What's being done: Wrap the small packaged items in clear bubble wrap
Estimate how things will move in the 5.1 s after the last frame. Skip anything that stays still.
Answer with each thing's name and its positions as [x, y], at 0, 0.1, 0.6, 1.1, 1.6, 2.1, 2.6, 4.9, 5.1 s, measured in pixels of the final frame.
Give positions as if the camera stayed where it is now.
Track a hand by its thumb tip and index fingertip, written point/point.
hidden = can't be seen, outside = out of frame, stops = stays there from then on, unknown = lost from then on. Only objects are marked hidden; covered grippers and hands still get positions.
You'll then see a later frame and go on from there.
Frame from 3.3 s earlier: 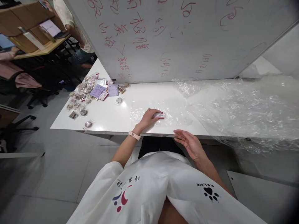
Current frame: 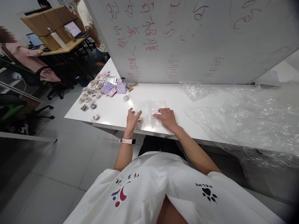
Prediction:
red and white packet: [158, 114] [157, 115] [157, 115] [163, 115] [161, 116] [160, 116] [162, 111] [265, 77] [265, 77]
clear plastic wrap sheet: [151, 115] [151, 116] [155, 114] [164, 113] [163, 114] [162, 113] [162, 109] hidden hidden
left hand: [141, 111]/[133, 107] [143, 111]/[135, 109] [154, 109]/[153, 110] [162, 113]/[165, 112] [154, 120]/[161, 111] [160, 116]/[158, 113] [159, 103]/[154, 103] [150, 118]/[151, 116] [150, 119]/[151, 117]
right hand: [160, 116]/[153, 116] [159, 116]/[154, 117] [160, 115]/[156, 113] [169, 112]/[168, 104] [170, 120]/[162, 112] [162, 117]/[162, 112] [166, 106]/[167, 109] unknown

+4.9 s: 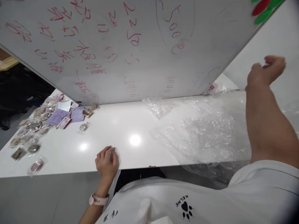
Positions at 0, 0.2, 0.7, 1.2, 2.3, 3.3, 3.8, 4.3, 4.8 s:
clear plastic wrap sheet: [192, 137] [192, 137] [150, 142] [140, 141] [137, 136] stops
purple packets: [57, 117] [57, 117] [57, 117] [57, 117] [57, 117] [68, 109] [75, 114] [126, 146] [130, 148]
left hand: [113, 151]/[114, 148] [113, 152]/[115, 149] [99, 151]/[109, 143] [92, 150]/[79, 144] [63, 136]/[66, 131] [56, 107]/[58, 109] [71, 111]/[68, 112] [128, 141]/[125, 139] [110, 179]/[116, 183]

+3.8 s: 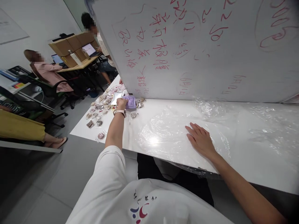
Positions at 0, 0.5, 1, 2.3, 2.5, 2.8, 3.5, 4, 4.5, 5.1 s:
clear plastic wrap sheet: [178, 134] [178, 134] [178, 134] [177, 134] [179, 139] [178, 151] [181, 144] [182, 145] [165, 145] [170, 145]
purple packets: [129, 102] [178, 139] [179, 142] [178, 138] [179, 151] [181, 167] [174, 148] [175, 148] [172, 152] [172, 156]
left hand: [128, 99]/[126, 99] [180, 134]/[177, 132] [160, 164]/[162, 171] [175, 148]/[176, 127] [177, 159]/[174, 142] [170, 171]/[173, 158] [182, 165]/[181, 145] [180, 164]/[180, 144] [166, 172]/[166, 170] [175, 167]/[177, 153]
right hand: [190, 135]/[186, 128] [192, 133]/[187, 127] [230, 186]/[223, 188] [178, 150]/[175, 129] [181, 165]/[175, 141] [188, 170]/[178, 158] [214, 141]/[213, 143] [194, 157]/[192, 150] [170, 164]/[166, 150] [178, 162]/[170, 156]

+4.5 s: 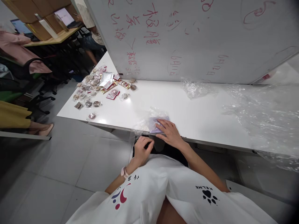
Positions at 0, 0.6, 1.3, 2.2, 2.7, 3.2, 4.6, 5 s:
clear plastic wrap sheet: [154, 123] [158, 123] [161, 112] outside hidden hidden hidden hidden
purple packets: [159, 125] [159, 127] [161, 113] outside hidden hidden hidden hidden
clear plastic wrap sheet: hidden hidden hidden hidden hidden hidden [203, 125] [178, 123]
left hand: [153, 140]/[154, 139] [161, 137]/[163, 124] [157, 109]/[154, 108] [162, 119]/[160, 113] [161, 119]/[162, 113] [161, 119]/[164, 110] [179, 126]/[181, 126] [145, 113]/[149, 108]
right hand: [157, 134]/[154, 124] [164, 133]/[157, 128] [161, 111]/[163, 104] outside unknown

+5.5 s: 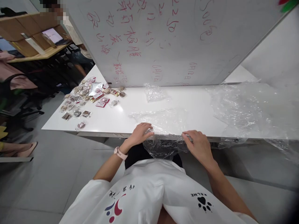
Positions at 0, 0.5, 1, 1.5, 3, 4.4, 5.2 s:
clear plastic wrap sheet: [161, 128] [159, 120] [159, 120] [159, 120] [163, 114] [167, 118] [173, 118]
small round wrapped snack: [114, 103] [114, 103] [114, 103] [116, 102] [159, 118] [158, 116] [164, 118]
left hand: [155, 133]/[156, 130] [108, 104]/[103, 100] [108, 99]/[104, 95] [117, 104]/[118, 98] [149, 110]/[155, 110] [150, 109]/[146, 107] [160, 123]/[168, 118]
right hand: [181, 135]/[178, 134] [164, 111]/[163, 107] [164, 112]/[163, 107] [165, 110]/[163, 107] [179, 106]/[175, 103] [159, 121]/[158, 114] [179, 127]/[180, 122]

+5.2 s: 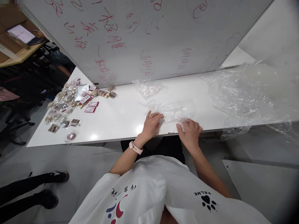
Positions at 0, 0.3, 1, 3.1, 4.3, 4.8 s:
clear plastic wrap sheet: [171, 116] [156, 114] [155, 113] hidden [224, 67] [224, 67]
small round wrapped snack: [161, 118] [155, 118] [155, 113] hidden [224, 67] [224, 67]
left hand: [158, 123]/[165, 117] [155, 124]/[160, 117] [154, 114]/[151, 116] [169, 111]/[173, 107] [140, 117]/[136, 110] [141, 119]/[138, 108]
right hand: [178, 125]/[179, 119] [154, 122]/[151, 115] [156, 114]/[156, 112] unknown

